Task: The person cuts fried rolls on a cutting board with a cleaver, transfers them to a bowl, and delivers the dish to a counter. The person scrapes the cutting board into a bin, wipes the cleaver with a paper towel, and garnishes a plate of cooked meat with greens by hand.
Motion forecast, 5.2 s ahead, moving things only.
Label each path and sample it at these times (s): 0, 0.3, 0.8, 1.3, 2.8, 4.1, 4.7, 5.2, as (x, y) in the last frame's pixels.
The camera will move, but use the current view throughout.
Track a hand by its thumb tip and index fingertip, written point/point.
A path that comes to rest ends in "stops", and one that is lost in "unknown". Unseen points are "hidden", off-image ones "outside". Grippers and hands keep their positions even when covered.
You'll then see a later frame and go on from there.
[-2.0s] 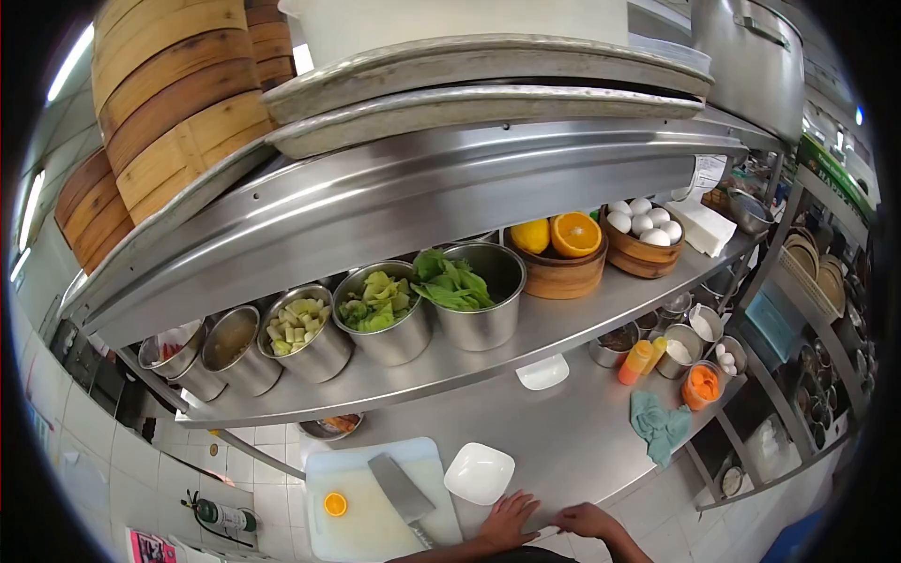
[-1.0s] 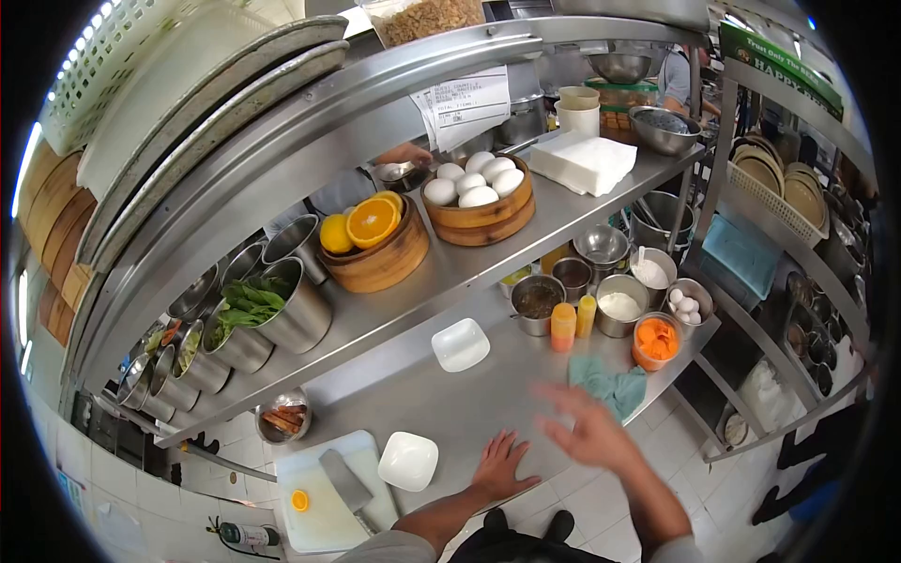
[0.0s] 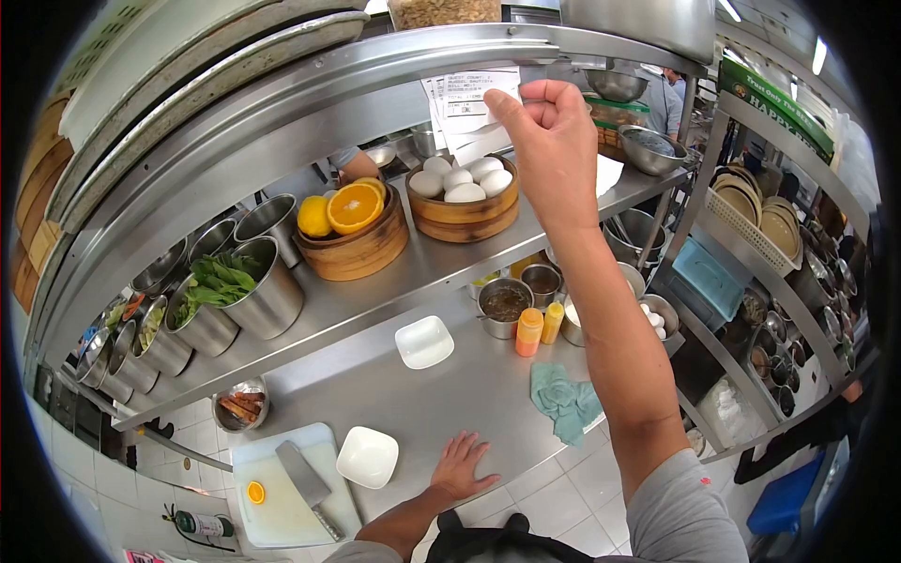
white paper order ticket: (483, 101) (484, 93) (489, 81) (489, 74) hidden hidden hidden hidden
right hand: (493, 97)/(524, 97) (497, 82)/(519, 105) (510, 119)/(503, 70) (503, 85)/(525, 74) (538, 479)/(538, 472) (545, 477)/(549, 470) (532, 476)/(534, 465) (533, 516)/(534, 501)

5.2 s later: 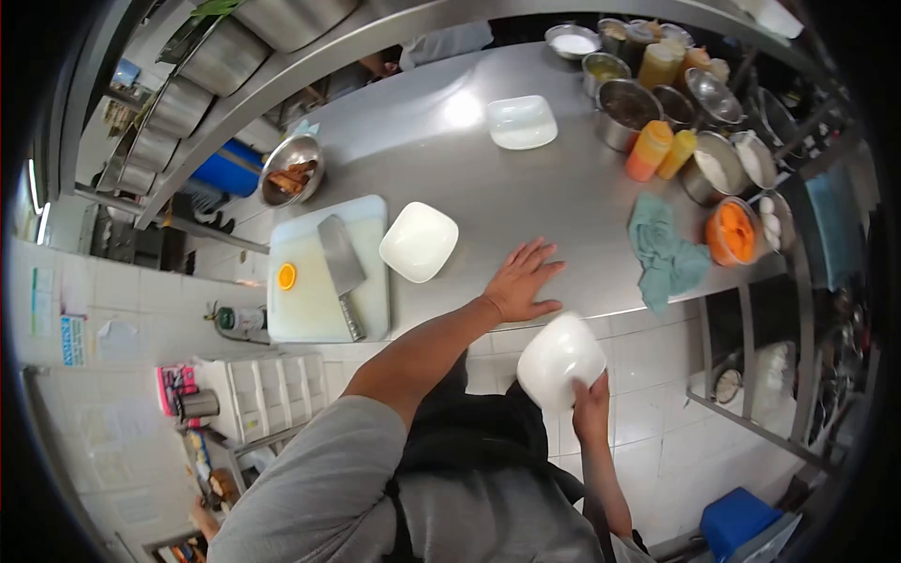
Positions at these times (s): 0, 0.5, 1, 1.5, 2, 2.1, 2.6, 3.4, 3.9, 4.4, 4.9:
steel cleaver: (341, 262) (341, 262) (341, 262) (341, 262) (341, 260) (346, 255) (287, 255) (301, 209) (305, 230) (355, 320) (399, 320)
bunch of fried rolls: (291, 177) (291, 177) (291, 177) (291, 177) (291, 177) (291, 177) (291, 177) (302, 184) (276, 188) (326, 280) (322, 277)
white square bowl: (562, 362) (604, 239) (608, 232) stops
left hand: (556, 303)/(560, 265) (388, 374)/(394, 368) (303, 309)/(296, 297) (301, 291)/(289, 277) (277, 269)/(272, 260) (270, 263)/(265, 253) (247, 170)/(253, 162) (284, 157)/(285, 147) (270, 191)/(274, 179) (322, 276)/(321, 263) (331, 295)/(325, 262)
right hand: (578, 381)/(587, 360) (597, 266)/(617, 266) (381, 332)/(385, 307) (418, 364)/(426, 349) (333, 317)/(343, 291) (334, 312)/(341, 283) (265, 280)/(271, 282) (276, 222)/(283, 223) (285, 249)/(299, 243) (351, 338)/(360, 341) (398, 373)/(401, 363)

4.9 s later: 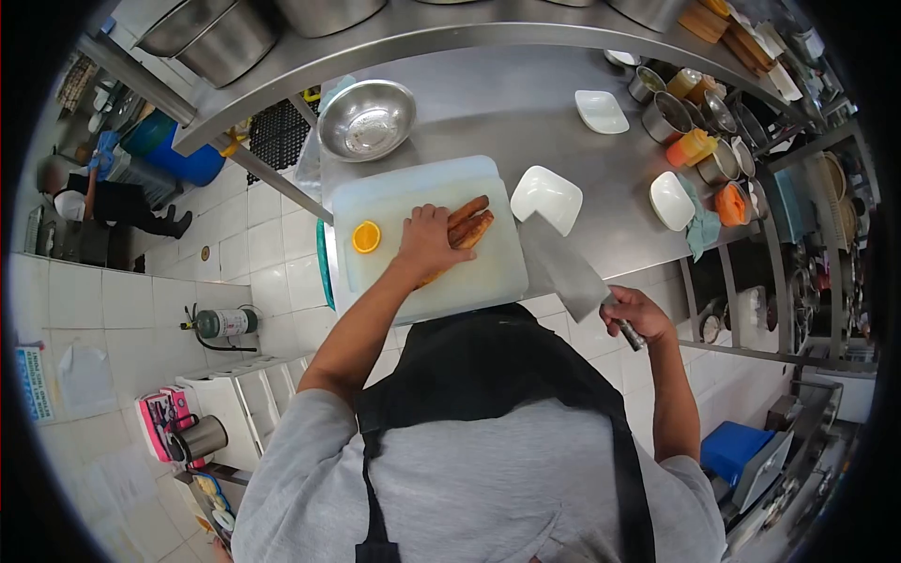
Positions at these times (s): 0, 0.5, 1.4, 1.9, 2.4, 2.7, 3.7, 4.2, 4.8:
steel cleaver: (566, 270) (519, 235) (532, 245) (528, 236) (509, 232) (498, 229) (497, 235) (451, 244) (448, 246)
bunch of fried rolls: (456, 236) (453, 248) (453, 238) (448, 242) (439, 248) stops
left hand: (470, 256)/(450, 221) (474, 284)/(472, 265) (448, 275)/(444, 253) (449, 224)/(443, 210) (370, 240)/(374, 228) (385, 243)/(388, 230) (386, 279)/(382, 247) (392, 292)/(385, 251) (389, 291)/(383, 253)
right hand: (605, 310)/(595, 304) (543, 285)/(545, 258) (551, 296)/(553, 270) (545, 285)/(548, 262) (530, 284)/(532, 259) (519, 280)/(521, 256) (503, 289)/(512, 278) (467, 292)/(475, 279) (467, 295)/(476, 288)

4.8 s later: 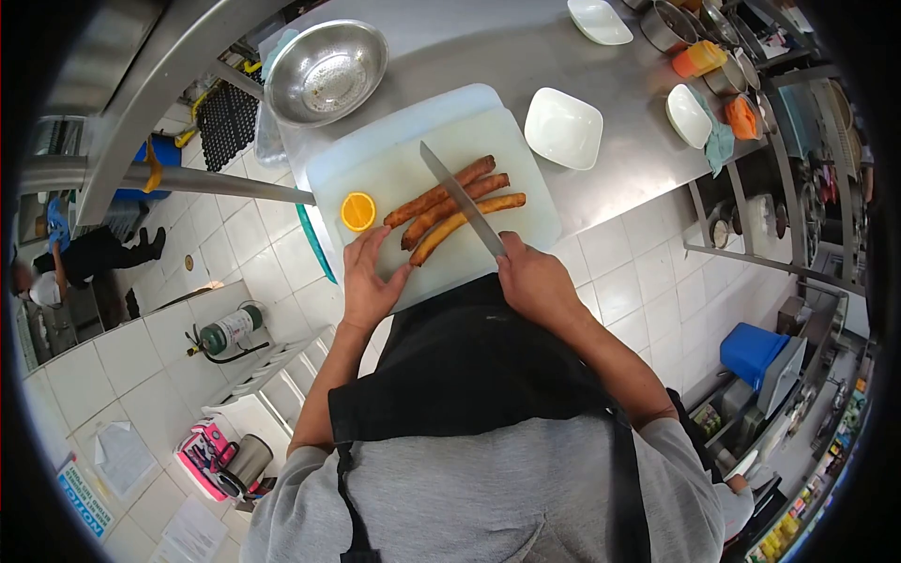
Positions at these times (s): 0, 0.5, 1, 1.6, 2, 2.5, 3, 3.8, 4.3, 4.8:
steel cleaver: (463, 201) (452, 187) (460, 204) (455, 191) (457, 199) (441, 178) (458, 204) (448, 168) (433, 198) (425, 206)
left hand: (405, 270)/(387, 228) (440, 236)/(423, 194) (452, 227)/(435, 191) (392, 267)/(335, 203) (450, 230)/(410, 175) (444, 233)/(406, 176) (437, 225)/(424, 191) (387, 267)/(378, 255) (397, 258)/(393, 256) (401, 258)/(399, 257)
right hand: (504, 261)/(511, 250) (498, 246)/(499, 233) (509, 265)/(511, 255) (505, 249)/(505, 238) (509, 257)/(509, 246) (483, 227)/(490, 215) (512, 258)/(514, 246) (490, 227)/(498, 216) (474, 256)/(482, 243) (466, 261)/(474, 247)

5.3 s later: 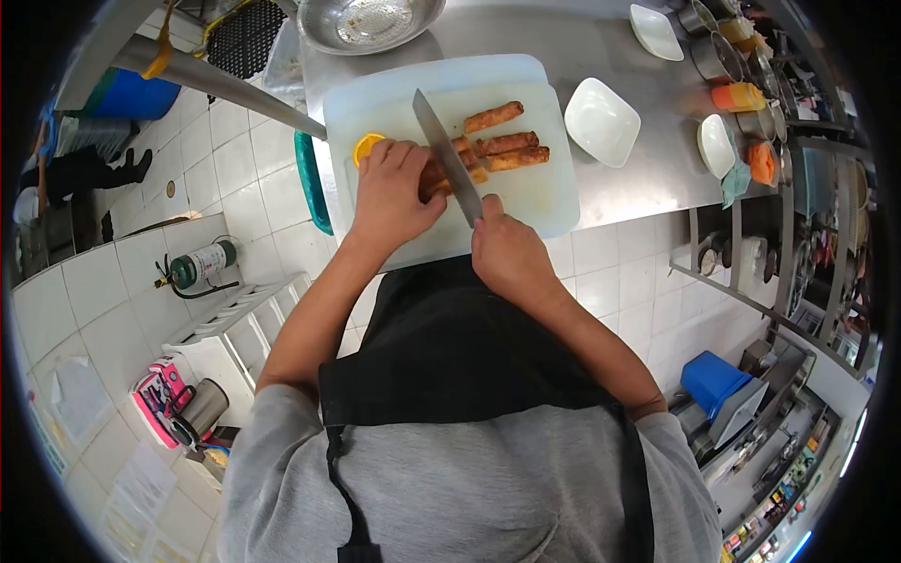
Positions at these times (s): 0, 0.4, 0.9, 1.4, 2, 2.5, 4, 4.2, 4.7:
steel cleaver: (449, 158) (447, 156) (437, 144) (443, 157) (436, 145) (438, 146) (573, 142) (554, 146) (537, 155)
bunch of fried rolls: (470, 156) (470, 156) (470, 153) (469, 155) (468, 154) (468, 154) (504, 148) (507, 151) (509, 154)
left hand: (435, 190)/(427, 161) (435, 190)/(427, 160) (431, 187)/(422, 160) (431, 180)/(421, 155) (359, 194)/(346, 172) (360, 213)/(347, 194) (492, 141)/(490, 124) (508, 168)/(506, 134) (506, 167)/(503, 135)
right hand: (482, 229)/(491, 220) (489, 226)/(492, 216) (469, 206)/(482, 199) (483, 222)/(489, 208) (476, 206)/(482, 192) (472, 205)/(481, 197) (590, 210)/(600, 204) (577, 216)/(586, 211) (559, 226)/(566, 223)

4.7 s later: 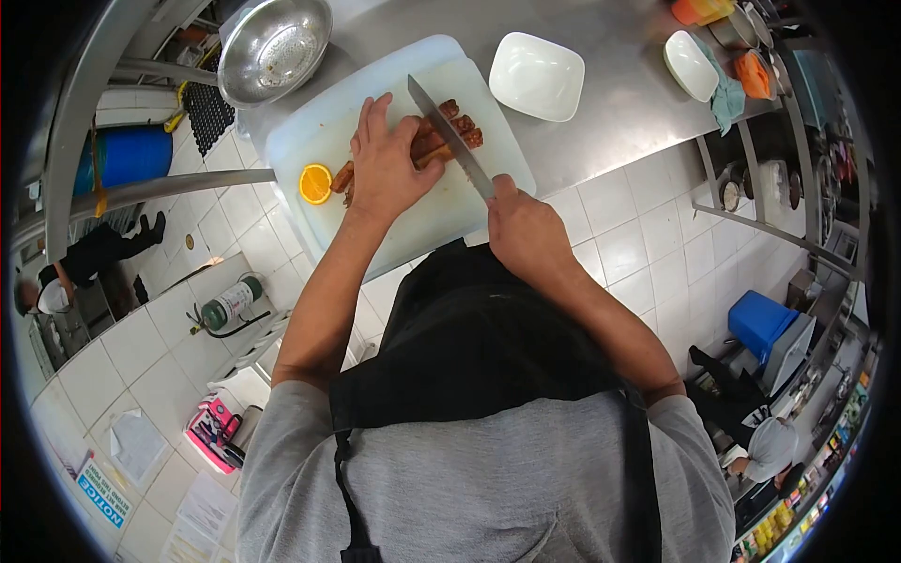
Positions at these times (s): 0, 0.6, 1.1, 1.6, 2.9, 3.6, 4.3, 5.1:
steel cleaver: (452, 139) (440, 127) (427, 114) (433, 110) (450, 229) (513, 180) (590, 210) (539, 177)
bunch of fried rolls: (418, 149) (418, 142) (395, 154) (395, 154) (391, 150) (459, 87) (550, 75) (546, 68)
left hand: (432, 160)/(418, 129) (433, 158)/(420, 134) (392, 141)/(379, 128) (419, 302)/(423, 292) (400, 151)/(356, 130) (502, 83)/(462, 59) (566, 66)/(542, 41) (549, 94)/(524, 61)
right hand: (496, 207)/(505, 201) (497, 191)/(499, 176) (478, 174)/(480, 158) (477, 158)/(486, 143) (495, 242)/(497, 248) (541, 206)/(543, 212) (630, 257)/(629, 265) (564, 199)/(568, 207)

